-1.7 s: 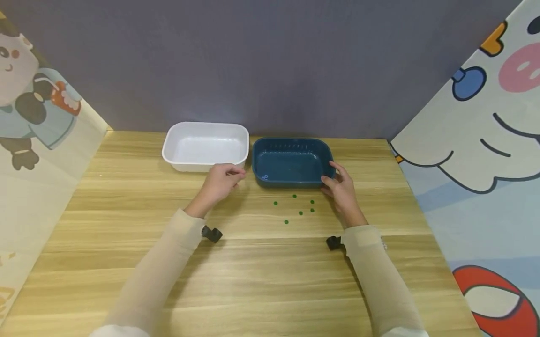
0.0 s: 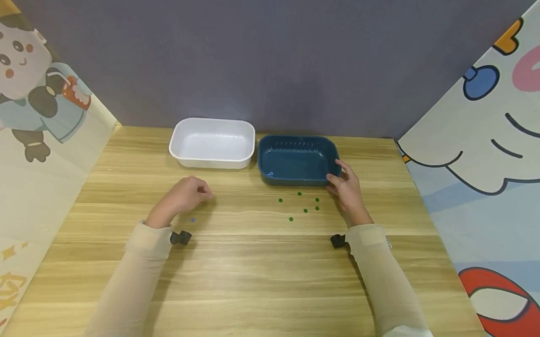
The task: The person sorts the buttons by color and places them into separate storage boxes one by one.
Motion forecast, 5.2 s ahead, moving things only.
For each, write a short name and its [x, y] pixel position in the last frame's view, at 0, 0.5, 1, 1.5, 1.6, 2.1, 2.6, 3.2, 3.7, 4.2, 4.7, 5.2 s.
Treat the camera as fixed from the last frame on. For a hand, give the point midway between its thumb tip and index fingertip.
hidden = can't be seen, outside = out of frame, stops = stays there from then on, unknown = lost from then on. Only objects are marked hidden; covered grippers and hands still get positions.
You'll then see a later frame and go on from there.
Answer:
small blue button: hidden hidden hidden hidden hidden hidden hidden hidden hidden [201, 190] [209, 180] [217, 177]
left hand: [210, 199] [191, 205] [179, 209] [176, 211] [176, 211] [181, 212] [181, 212] [186, 207] [195, 199] [202, 188] [210, 180] [218, 176]

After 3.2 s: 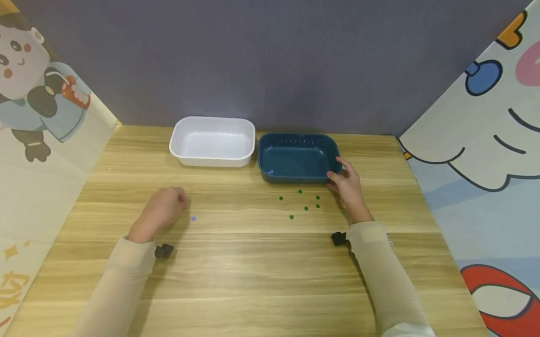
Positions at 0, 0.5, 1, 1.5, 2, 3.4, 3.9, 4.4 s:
small blue button: hidden hidden [201, 188] [209, 179] [217, 175] [227, 172] [231, 171] [240, 166]
left hand: [186, 206] [195, 198] [202, 187] [210, 179] [218, 174] [228, 172] [233, 171] [242, 166]

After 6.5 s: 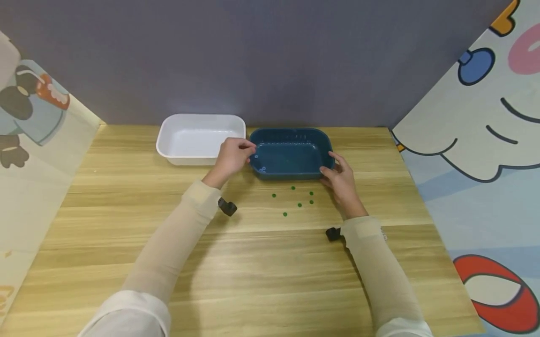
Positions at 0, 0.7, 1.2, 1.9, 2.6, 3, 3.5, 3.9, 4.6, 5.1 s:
small blue button: [183, 219] [183, 219] [183, 219] [183, 219] hidden hidden hidden [201, 198] [211, 187] [226, 176]
left hand: [257, 148] [238, 157] [225, 174] [196, 209] [181, 219] [181, 219] [190, 212] [202, 200] [212, 187] [228, 175]

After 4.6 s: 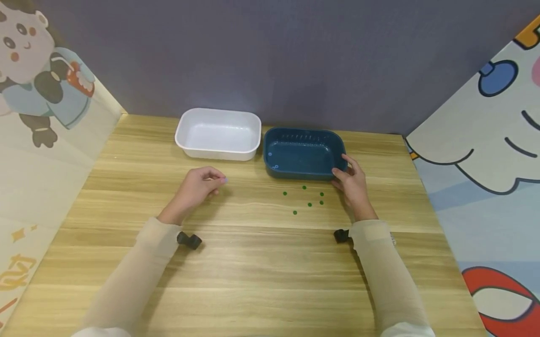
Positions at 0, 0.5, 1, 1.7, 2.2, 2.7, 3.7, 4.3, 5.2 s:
small blue button: [225, 181] [241, 171] [258, 162] [272, 156] [276, 150] stops
left hand: [226, 181] [243, 170] [258, 163] [268, 157] [273, 151] [272, 151] [270, 164] [272, 165] [271, 159]

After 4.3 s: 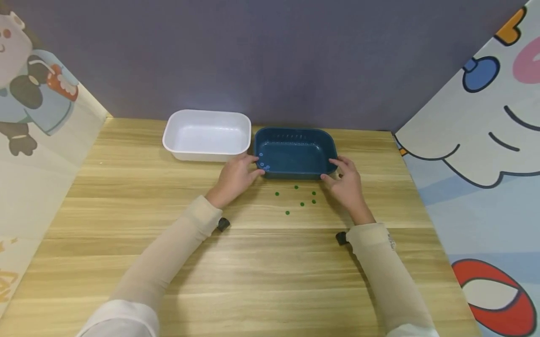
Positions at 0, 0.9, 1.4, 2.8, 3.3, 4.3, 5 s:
dark teal storage box: [295, 154] [294, 148] [294, 144] stops
white storage box: [207, 135] [207, 135] [207, 135] [209, 135] [207, 136] [205, 146] [204, 162]
left hand: [263, 165] [262, 160] [262, 156] [180, 128] [169, 133] [169, 148] [166, 166]
right hand: [329, 167] [327, 165] [326, 161] [335, 156] [317, 177] [298, 188] [298, 189]

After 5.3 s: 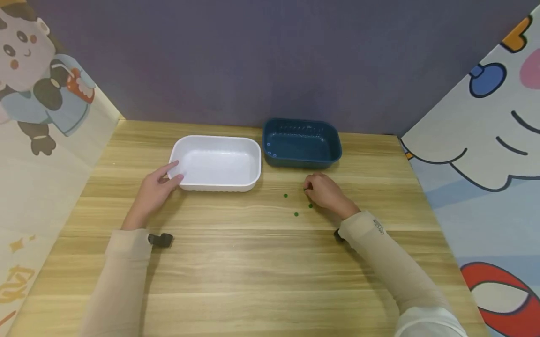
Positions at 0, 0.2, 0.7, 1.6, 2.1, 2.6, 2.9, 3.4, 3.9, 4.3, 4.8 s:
small green button: [302, 189] [301, 188] [298, 188] [263, 173] [252, 169] [249, 179] stops
right hand: [308, 191] [308, 192] [300, 187] [265, 171] [255, 168] [256, 167] [266, 168] [277, 172] [284, 179] [287, 188] [288, 195]

